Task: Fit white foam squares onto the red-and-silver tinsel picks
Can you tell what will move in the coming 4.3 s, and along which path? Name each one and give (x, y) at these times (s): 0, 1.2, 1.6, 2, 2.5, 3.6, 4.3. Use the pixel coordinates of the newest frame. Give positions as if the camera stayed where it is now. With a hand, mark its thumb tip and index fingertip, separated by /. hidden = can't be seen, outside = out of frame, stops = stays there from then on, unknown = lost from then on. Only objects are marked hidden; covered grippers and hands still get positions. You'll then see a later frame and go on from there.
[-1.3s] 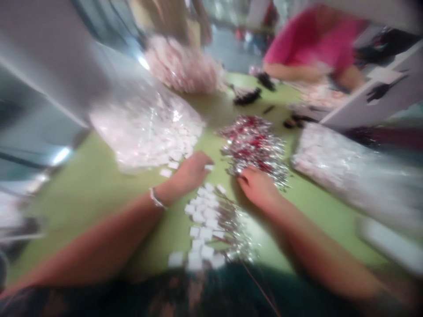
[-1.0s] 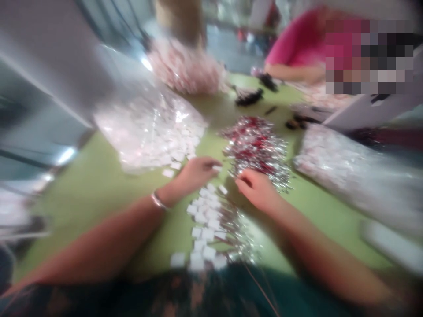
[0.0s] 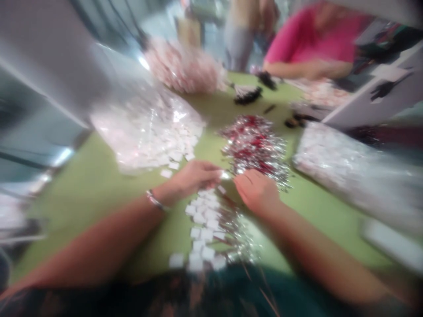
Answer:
red-and-silver tinsel pick: (233, 178) (233, 177) (231, 183) (231, 182) (229, 187) hidden hidden
white foam square: hidden hidden hidden hidden hidden (219, 168) (224, 180)
red-and-silver tinsel pick: hidden hidden hidden hidden hidden (234, 176) (230, 183)
left hand: (221, 174)/(222, 175) (227, 177)/(225, 181) (224, 177)/(228, 176) (226, 175)/(228, 179) (200, 153)/(194, 155) (219, 172)/(219, 166) (226, 183)/(224, 179)
right hand: (241, 179)/(242, 190) (237, 181)/(239, 190) (234, 184)/(234, 191) (231, 184)/(234, 194) (228, 189)/(230, 195) (236, 179)/(237, 186) (229, 187)/(233, 196)

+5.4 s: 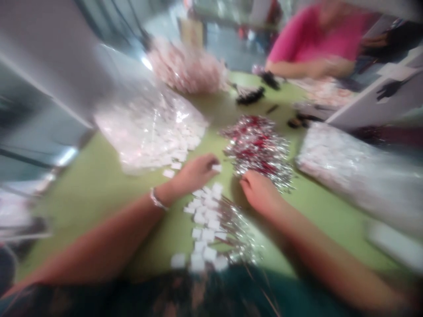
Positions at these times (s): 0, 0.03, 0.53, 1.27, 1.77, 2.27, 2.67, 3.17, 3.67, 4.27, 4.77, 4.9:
white foam square: (217, 167) (217, 167) (218, 168) (222, 173) (223, 182) (217, 194) hidden hidden hidden hidden hidden hidden
red-and-silver tinsel pick: (243, 177) (242, 177) (235, 176) (235, 180) (230, 184) (224, 202) hidden hidden hidden hidden hidden hidden
white foam square: hidden hidden hidden (168, 173) (168, 173) (190, 169) (206, 167) (210, 169) (216, 165) (221, 171) (223, 176) (224, 179)
red-and-silver tinsel pick: hidden hidden hidden hidden hidden hidden (248, 176) (240, 176) (230, 185) (233, 179) (233, 181) (233, 185)
left hand: (217, 170)/(218, 165) (218, 171)/(218, 165) (218, 172)/(221, 166) (222, 174)/(223, 172) (226, 185)/(229, 184) (178, 173)/(175, 166) (207, 160)/(205, 156) (211, 171)/(214, 169) (215, 165)/(217, 162) (223, 171)/(224, 169) (222, 176)/(223, 173) (223, 177)/(224, 175)
right hand: (242, 182)/(242, 187) (243, 181)/(242, 186) (242, 182)/(240, 185) (239, 183)/(236, 189) (233, 187)/(234, 195) (222, 203)/(227, 213) (250, 180)/(251, 183) (247, 176)/(246, 180) (231, 189)/(230, 191) (236, 182)/(231, 186) (238, 184)/(236, 191) (238, 188)/(239, 197)

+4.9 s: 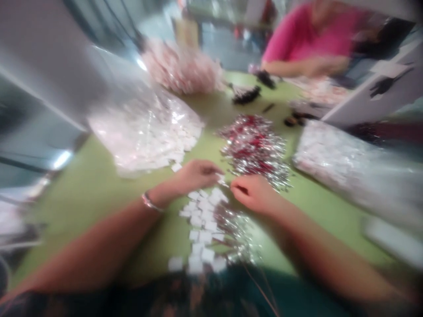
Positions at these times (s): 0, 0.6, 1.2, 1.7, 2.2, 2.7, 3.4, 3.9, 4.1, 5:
white foam square: hidden hidden hidden hidden (216, 170) (221, 176) (225, 175) hidden hidden hidden
red-and-silver tinsel pick: hidden hidden hidden (242, 176) (235, 179) (230, 184) (232, 178) hidden hidden hidden
white foam square: hidden hidden hidden hidden hidden hidden hidden hidden (207, 166) (218, 173)
red-and-silver tinsel pick: hidden hidden hidden hidden hidden hidden hidden (242, 176) (237, 174) (231, 179)
left hand: (220, 178)/(221, 175) (220, 176)/(221, 171) (226, 180)/(227, 178) (192, 170)/(189, 173) (217, 171)/(217, 170) (220, 176)/(222, 172) (224, 178)/(226, 173) (193, 161)/(191, 164) (204, 167)/(209, 164) (219, 177)/(221, 172)
right hand: (236, 188)/(236, 197) (236, 183)/(236, 191) (230, 184)/(231, 192) (240, 180)/(238, 185) (238, 179)/(238, 183) (233, 189)/(238, 198) (229, 182)/(235, 193) (238, 179)/(239, 185) (240, 177)/(239, 180) (237, 180)/(238, 186)

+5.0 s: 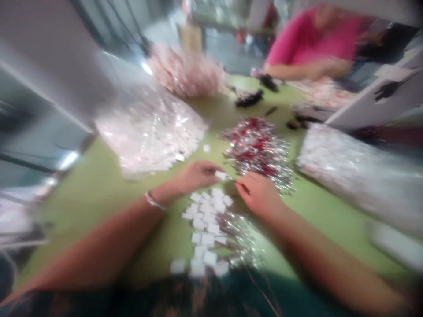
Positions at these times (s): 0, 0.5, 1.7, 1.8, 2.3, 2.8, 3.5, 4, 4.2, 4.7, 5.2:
white foam square: (221, 175) (220, 174) (222, 179) (218, 187) (219, 185) (219, 185) hidden hidden hidden hidden hidden
red-and-silver tinsel pick: (234, 181) (233, 180) (232, 185) (227, 193) (232, 200) (232, 200) hidden hidden hidden hidden hidden
white foam square: (206, 148) (206, 148) hidden hidden (208, 163) (211, 169) (217, 166) (221, 170) (222, 172) (226, 186) (225, 178)
red-and-silver tinsel pick: hidden hidden hidden hidden (250, 174) (246, 176) (243, 177) (239, 178) (236, 182) (234, 191) (233, 181)
left hand: (222, 180)/(224, 174) (220, 177)/(221, 173) (219, 168)/(223, 157) (213, 167)/(216, 155) (207, 164)/(213, 154) (212, 171)/(216, 167) (216, 168)/(219, 163) (222, 173)/(223, 167) (224, 174)/(225, 169) (227, 187)/(229, 183) (225, 175)/(226, 172)
right hand: (240, 182)/(241, 189) (240, 181)/(241, 189) (231, 184)/(230, 188) (226, 192)/(226, 196) (252, 177)/(252, 180) (249, 176)/(246, 181) (248, 179)/(247, 182) (242, 180)/(239, 185) (238, 185)/(237, 193) (237, 194)/(238, 202) (230, 184)/(233, 192)

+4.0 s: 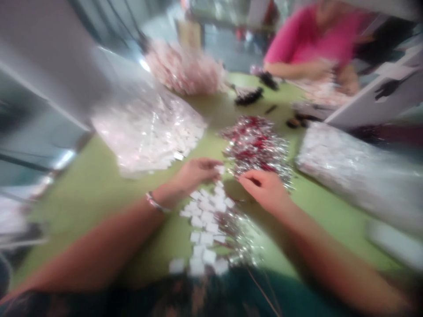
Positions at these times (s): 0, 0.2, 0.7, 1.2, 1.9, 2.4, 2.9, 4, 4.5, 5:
white foam square: (220, 169) (222, 171) (226, 185) (225, 177) hidden hidden hidden hidden hidden hidden
red-and-silver tinsel pick: (239, 177) (236, 181) (234, 190) (232, 180) hidden hidden hidden hidden hidden hidden
white foam square: hidden hidden hidden hidden (212, 167) (217, 171) (219, 171) (227, 176) (227, 180) (214, 194)
red-and-silver tinsel pick: hidden hidden hidden hidden (244, 175) (243, 175) (245, 174) (238, 185) (235, 182) (226, 198)
left hand: (221, 172)/(222, 166) (223, 173)/(224, 168) (227, 186)/(229, 182) (225, 174)/(225, 171) (212, 165)/(214, 161) (218, 170)/(219, 167) (219, 171)/(219, 168) (225, 177)/(227, 174) (225, 177)/(227, 176) (180, 159)/(186, 164)
right hand: (242, 179)/(239, 184) (237, 184)/(237, 192) (236, 193)/(238, 201) (229, 183)/(233, 191) (247, 178)/(247, 181) (248, 177)/(247, 180) (247, 174)/(248, 179) (236, 185)/(242, 193) (231, 182)/(237, 192) (228, 199)/(224, 205)

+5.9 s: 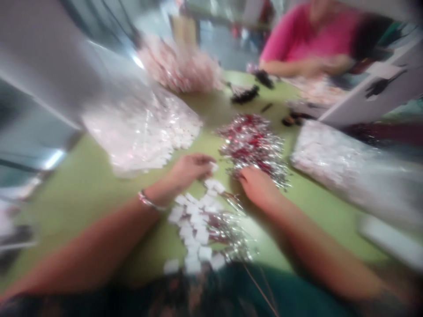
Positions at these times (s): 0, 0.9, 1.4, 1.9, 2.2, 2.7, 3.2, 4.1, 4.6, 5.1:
white foam square: hidden (221, 174) (224, 189) hidden hidden hidden hidden hidden hidden hidden
red-and-silver tinsel pick: (239, 175) (235, 175) (227, 182) (221, 199) hidden hidden hidden hidden hidden hidden
white foam square: hidden hidden hidden hidden (194, 149) (208, 159) (219, 167) (220, 172) (221, 185) (221, 182)
red-and-silver tinsel pick: hidden hidden hidden hidden (244, 178) (247, 170) (237, 175) (235, 173) (228, 182) (227, 181)
right hand: (243, 176)/(242, 181) (240, 177)/(238, 181) (229, 181)/(231, 188) (226, 196)/(222, 201) (247, 181)/(249, 184) (248, 170)/(248, 177) (240, 178)/(238, 182) (243, 174)/(241, 180) (232, 184)/(234, 192) (229, 184)/(229, 191)

